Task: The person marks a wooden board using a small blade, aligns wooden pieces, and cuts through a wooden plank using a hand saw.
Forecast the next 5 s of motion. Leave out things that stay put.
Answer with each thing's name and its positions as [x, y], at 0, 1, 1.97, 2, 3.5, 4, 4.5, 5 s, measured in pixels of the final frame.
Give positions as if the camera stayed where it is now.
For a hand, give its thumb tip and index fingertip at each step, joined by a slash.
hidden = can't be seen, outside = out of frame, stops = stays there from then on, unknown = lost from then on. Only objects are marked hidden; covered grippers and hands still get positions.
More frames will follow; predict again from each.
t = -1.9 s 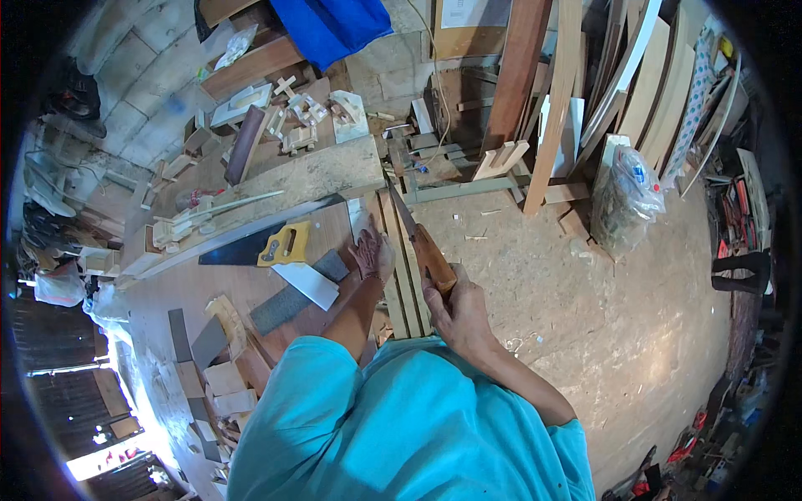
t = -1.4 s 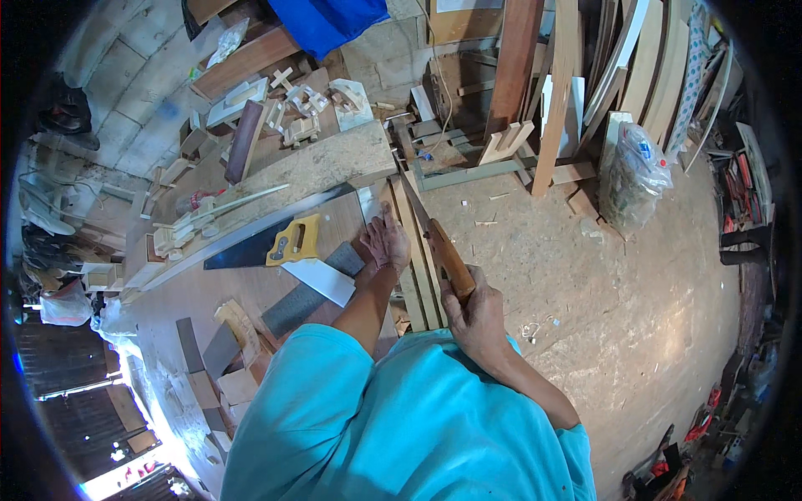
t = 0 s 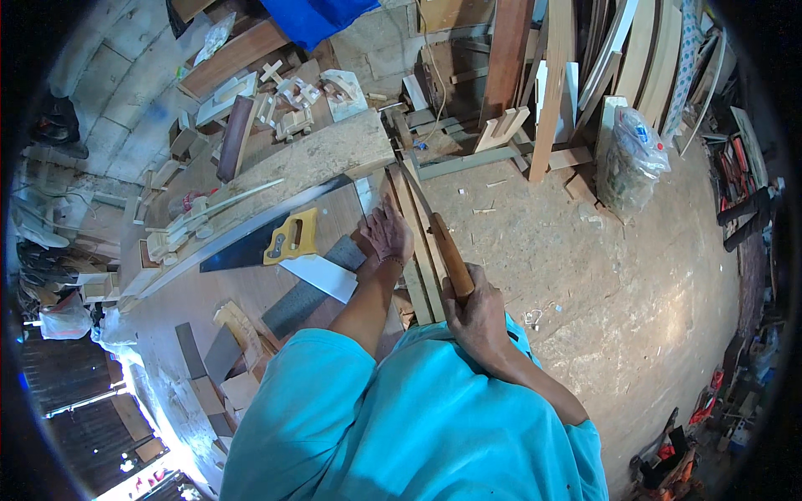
hand saw with brown wooden handle: [436, 225] [421, 210] [422, 210] [422, 211] [420, 206] [414, 211] [423, 213] [416, 187]
left hand: [398, 218]/[384, 195] [398, 204]/[388, 195] [387, 190]/[379, 177] [386, 189]/[379, 177] [392, 189]/[379, 179] [384, 183]/[377, 172] [379, 189]/[371, 180] [385, 190]/[376, 178]
right hand: [448, 290]/[460, 272] [432, 269]/[442, 252] [434, 263]/[445, 245] [434, 266]/[445, 247] [426, 258]/[439, 246] [416, 275]/[432, 244] [423, 278]/[440, 257] [417, 231]/[432, 216]

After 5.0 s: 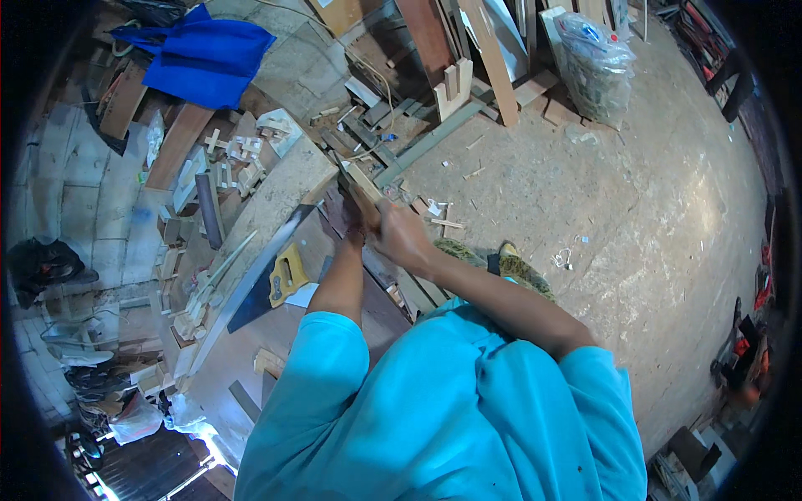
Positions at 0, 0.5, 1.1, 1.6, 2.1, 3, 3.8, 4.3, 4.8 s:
hand saw with brown wooden handle: [355, 192] [355, 221] [354, 193] [365, 207] [373, 210] [370, 210] [373, 219] [376, 215] [366, 209]
right hand: [372, 231]/[381, 211] [372, 285]/[374, 253] [371, 238]/[380, 219] [391, 266]/[398, 242] [400, 266]/[406, 246] [398, 266]/[406, 242] [401, 285]/[405, 253] [402, 273]/[411, 248] [388, 263]/[393, 240]

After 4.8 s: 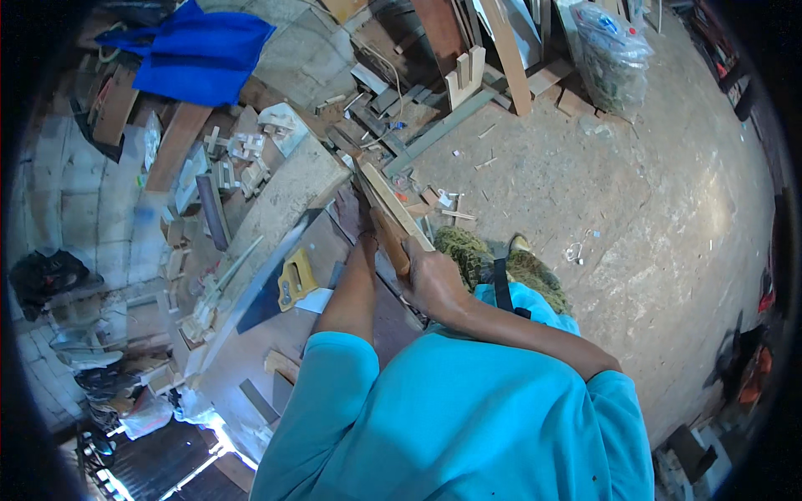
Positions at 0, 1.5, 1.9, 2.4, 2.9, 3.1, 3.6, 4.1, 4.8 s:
hand saw with brown wooden handle: [378, 218] [409, 262] [392, 237] [394, 241] [389, 241] [391, 243] [387, 243] [387, 244] [379, 250]
right hand: [402, 274]/[408, 251] [455, 312]/[461, 298] [429, 273]/[439, 262] [436, 288]/[440, 272] [427, 293]/[431, 275] [425, 294]/[432, 276] [421, 292]/[428, 276] [421, 303]/[428, 285] [406, 322]/[417, 292]

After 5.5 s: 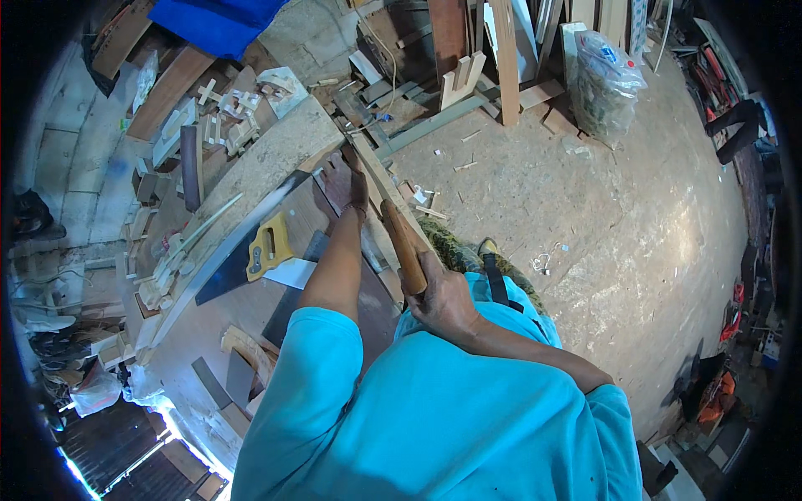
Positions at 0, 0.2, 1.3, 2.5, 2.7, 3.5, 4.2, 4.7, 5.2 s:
hand saw with brown wooden handle: [386, 207] [374, 182] [377, 195] [366, 178] [375, 190] [375, 187] [373, 184] [371, 180] [361, 159]
right hand: [409, 290]/[420, 262] [390, 254]/[400, 225] [390, 265]/[401, 233] [376, 248]/[385, 219] [388, 258]/[400, 231] [384, 257]/[394, 222] [384, 249]/[395, 227] [388, 247]/[396, 221] [381, 234]/[390, 198]

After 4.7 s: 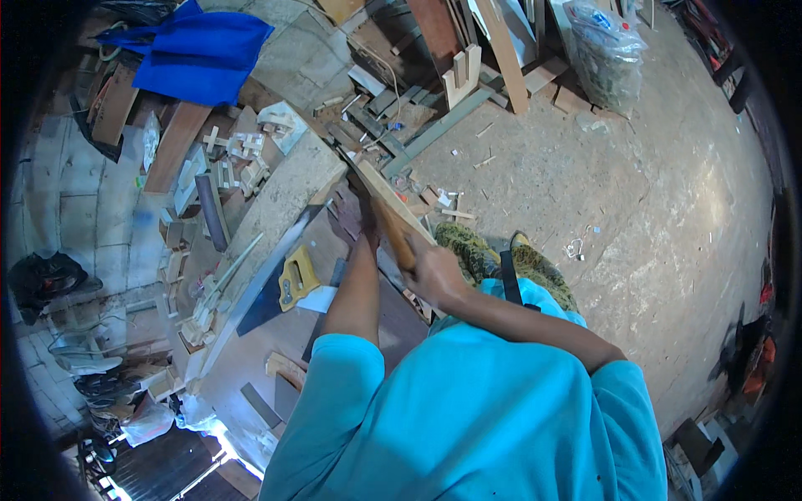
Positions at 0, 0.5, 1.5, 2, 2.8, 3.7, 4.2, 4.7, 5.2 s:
hand saw with brown wooden handle: [378, 205] [364, 187] [383, 206] [364, 195] [364, 191] [372, 195] [381, 204] [362, 190] [359, 181]
right hand: [404, 267]/[409, 242] [396, 256]/[399, 221] [394, 265]/[397, 231] [385, 256]/[389, 227] [384, 257]/[389, 225] [396, 254]/[402, 227] [402, 265]/[407, 237] [382, 250]/[385, 219] [376, 237]/[380, 207]

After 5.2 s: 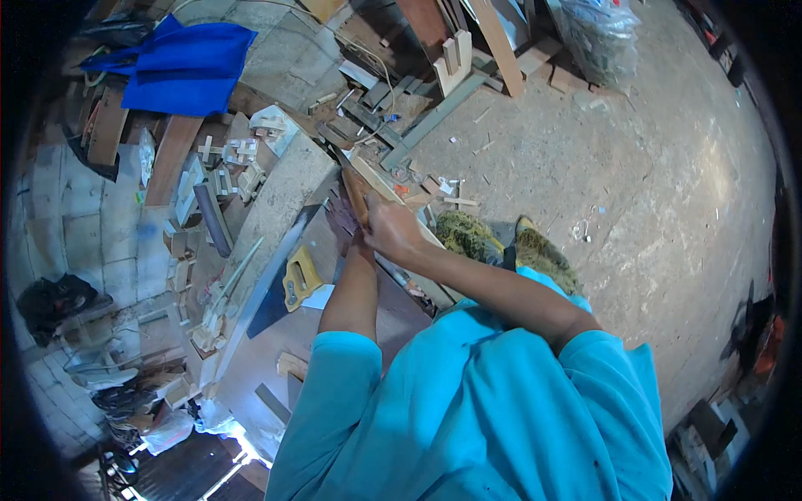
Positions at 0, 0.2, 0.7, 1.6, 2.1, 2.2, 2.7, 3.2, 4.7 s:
hand saw with brown wooden handle: [351, 179] [370, 197] [359, 192] [347, 174] [353, 182] [351, 171] [350, 171] [355, 145] [716, 148]
pale wooden plank: [401, 208] [401, 208] [401, 208] [401, 208] [401, 208] [401, 208] [401, 208] [401, 208] [501, 174]
left hand: [359, 189]/[345, 184] [356, 188]/[340, 184] [360, 188]/[344, 182] [360, 190]/[351, 175] [357, 190]/[346, 178] [359, 193]/[346, 180] [362, 191]/[351, 196] [369, 189]/[367, 200] [506, 218]/[531, 200]
right hand: [373, 234]/[374, 204] [396, 255]/[397, 225] [383, 244]/[388, 222] [368, 217]/[371, 192] [375, 231]/[380, 208] [371, 215]/[379, 196] [364, 202]/[375, 189] [368, 154]/[383, 159] [735, 163]/[726, 157]

